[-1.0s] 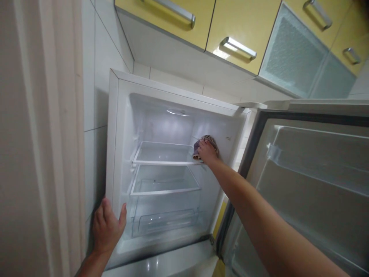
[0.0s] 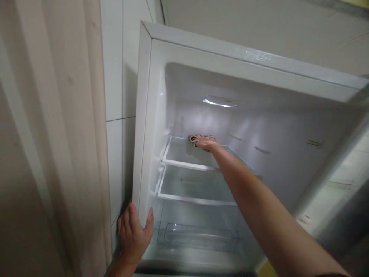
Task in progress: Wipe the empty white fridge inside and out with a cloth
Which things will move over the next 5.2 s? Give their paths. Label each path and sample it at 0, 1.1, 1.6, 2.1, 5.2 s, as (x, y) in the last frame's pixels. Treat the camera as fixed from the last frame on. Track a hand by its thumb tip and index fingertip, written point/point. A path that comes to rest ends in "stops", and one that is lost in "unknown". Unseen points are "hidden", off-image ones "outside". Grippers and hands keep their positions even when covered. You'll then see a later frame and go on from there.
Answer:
purple leopard-print cloth: hidden (269, 120) (195, 103) (210, 105) (222, 113)

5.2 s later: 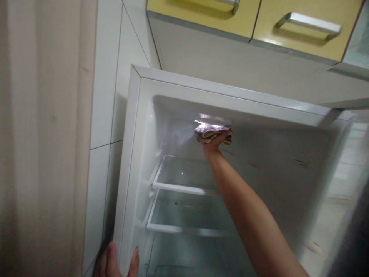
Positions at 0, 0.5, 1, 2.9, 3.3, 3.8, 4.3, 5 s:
purple leopard-print cloth: (213, 133) (196, 128) (228, 134) hidden (175, 210) (184, 190) (177, 195) (164, 204)
right hand: (226, 129)/(217, 122) (214, 120)/(201, 113) (242, 121)/(226, 119) unknown

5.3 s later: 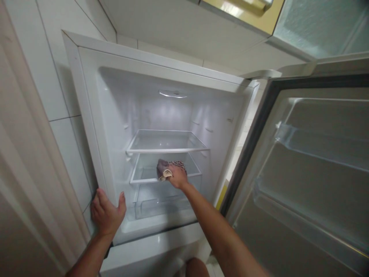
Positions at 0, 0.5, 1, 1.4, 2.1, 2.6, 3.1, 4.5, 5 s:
purple leopard-print cloth: (170, 169) (179, 158) (147, 155) (153, 172) (179, 197) (199, 239) outside hidden hidden
clear plastic fridge drawer: (164, 203) (164, 203) (164, 203) (164, 203) (164, 203) (164, 203) (168, 210) (179, 236) (168, 181)
left hand: (124, 194)/(98, 189) (123, 193)/(98, 192) (122, 194)/(100, 193) (123, 192)/(99, 191) (124, 193)/(100, 189) (127, 201)/(104, 194) (163, 221)/(167, 207) (177, 276)/(178, 254) (166, 201)/(170, 188)
right hand: (167, 175)/(166, 171) (172, 162)/(175, 157) (139, 162)/(143, 156) (150, 179)/(150, 173) (179, 205)/(176, 197) (206, 235)/(198, 227) outside/(216, 270) unknown

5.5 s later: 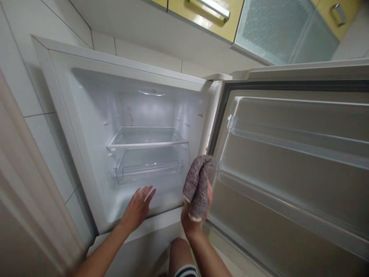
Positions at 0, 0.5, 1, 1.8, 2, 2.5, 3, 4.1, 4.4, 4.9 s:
purple leopard-print cloth: (197, 185) (209, 102) (200, 136) (177, 203) (134, 217) (139, 225) (144, 212) (167, 196) (172, 196) (147, 201)
left hand: (147, 203)/(155, 190) (121, 233)/(131, 216) (122, 234)/(130, 215) (121, 233)/(131, 215) (123, 234)/(129, 218) (136, 210)/(133, 207) (148, 213)/(142, 197) (180, 199)/(173, 186) (181, 206)/(182, 188) (154, 212)/(157, 192)
right hand: (187, 181)/(198, 169) (196, 108)/(206, 92) (191, 148)/(203, 133) (165, 217)/(171, 200) (130, 237)/(133, 212) (141, 246)/(141, 218) (168, 203)/(170, 194) (156, 236)/(161, 223) (156, 235)/(161, 221) (156, 233)/(163, 221)

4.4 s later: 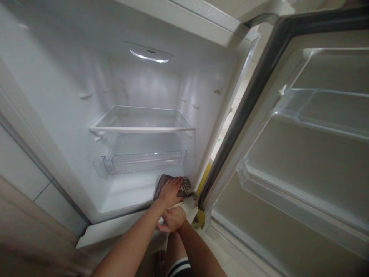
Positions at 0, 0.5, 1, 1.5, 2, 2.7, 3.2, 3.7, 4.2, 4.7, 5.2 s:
purple leopard-print cloth: (172, 187) (146, 191) (121, 203) (145, 195) (114, 209) (31, 124) (85, 200) (99, 216) (139, 203) (136, 207) (132, 201)
left hand: (183, 198)/(184, 179) (153, 202)/(156, 182) (131, 209)/(137, 193) (157, 202)/(159, 184) (119, 214)/(134, 200) (83, 131)/(45, 102) (104, 200)/(98, 191) (114, 219)/(116, 205) (141, 209)/(151, 195) (150, 202)/(156, 193) (125, 210)/(138, 193)
right hand: (154, 226)/(160, 211) (154, 225)/(162, 211) (166, 206)/(164, 191) (166, 206)/(165, 192) (169, 208)/(166, 192) (169, 206)/(166, 191) (168, 206)/(166, 191) (168, 206)/(165, 191) (169, 209)/(166, 192) stops

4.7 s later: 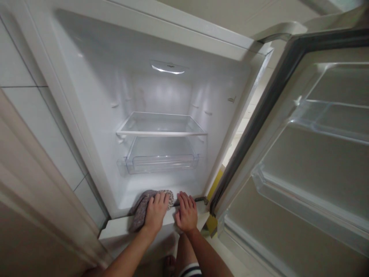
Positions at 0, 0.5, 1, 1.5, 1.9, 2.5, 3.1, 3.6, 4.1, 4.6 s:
purple leopard-print cloth: (150, 207) (147, 201) (155, 205) (164, 201) (163, 205) (159, 190) (168, 184) (170, 181) (172, 180) (157, 182)
left hand: (163, 203)/(168, 195) (140, 209)/(152, 193) (140, 211)/(160, 198) (154, 206)/(167, 194) (147, 210)/(167, 197) (161, 197)/(162, 185) (175, 190)/(169, 178) (180, 186)/(170, 174) (182, 183)/(173, 173) (167, 180)/(160, 173)

